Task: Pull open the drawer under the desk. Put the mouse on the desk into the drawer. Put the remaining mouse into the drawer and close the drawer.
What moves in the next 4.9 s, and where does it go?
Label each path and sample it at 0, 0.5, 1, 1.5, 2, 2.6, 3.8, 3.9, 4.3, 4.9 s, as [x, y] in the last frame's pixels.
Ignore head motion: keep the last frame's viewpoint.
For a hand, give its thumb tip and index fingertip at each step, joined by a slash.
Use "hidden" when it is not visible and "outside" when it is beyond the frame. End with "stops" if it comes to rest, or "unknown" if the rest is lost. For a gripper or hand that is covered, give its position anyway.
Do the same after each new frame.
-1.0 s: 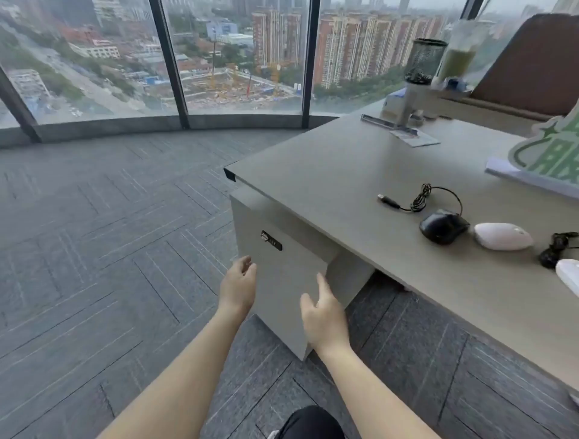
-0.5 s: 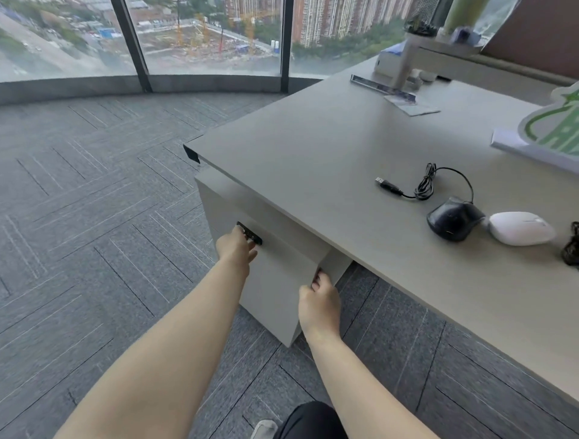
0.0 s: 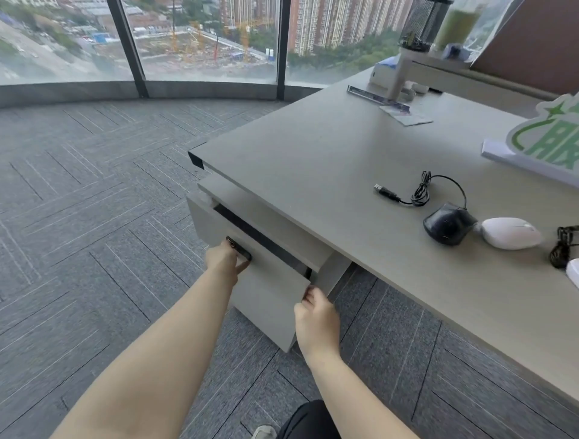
beige desk drawer: [251, 253] [210, 295] [190, 313] [190, 302] stops
black wired mouse: [449, 224] [449, 224] [449, 224] [449, 224] [458, 222] [413, 130] [192, 299] [190, 291] [187, 311] [187, 311]
white wireless mouse: [510, 233] [510, 233] [510, 233] [510, 233] [500, 232] [512, 197] [256, 292] [244, 297] [255, 294] [255, 294]
left hand: [232, 245]/[235, 244] [139, 319]/[146, 321] [73, 376]/[83, 370] [317, 248]/[323, 231] [466, 233]/[453, 196] [426, 151]/[402, 109] [202, 293]/[184, 283] [195, 278]/[188, 271] [389, 222]/[390, 209] outside
right hand: [302, 309]/[296, 292] [218, 407]/[209, 400] outside [442, 268]/[427, 247] [506, 229]/[490, 217] [481, 206]/[504, 180] [239, 281]/[240, 264] [241, 260]/[242, 247] [479, 226]/[456, 214] outside

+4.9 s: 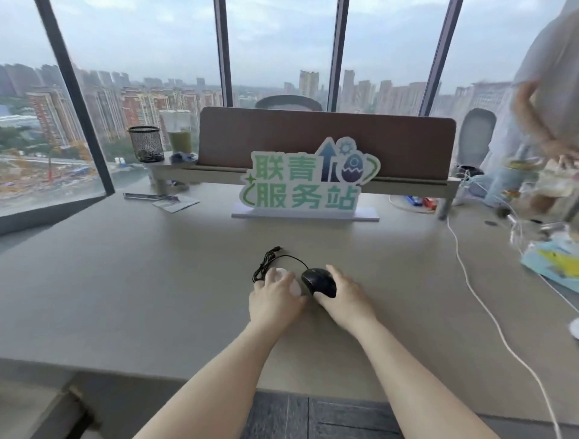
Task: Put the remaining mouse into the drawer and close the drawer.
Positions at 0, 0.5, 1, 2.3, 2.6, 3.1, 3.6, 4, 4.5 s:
beige desk drawer: [41, 416] [41, 416] [41, 416] [41, 416] [41, 416] outside outside outside outside
white wireless mouse: [287, 282] [256, 286] outside outside outside outside outside outside hidden
black wired mouse: [320, 282] [317, 278] [101, 262] outside outside outside outside outside hidden
left hand: [302, 295]/[294, 272] [261, 292]/[251, 274] outside outside outside outside outside outside outside/[4, 401]
right hand: [316, 294]/[326, 268] [315, 287]/[322, 265] [93, 274]/[98, 235] outside outside outside outside outside/[56, 418] [56, 410]/[96, 382]

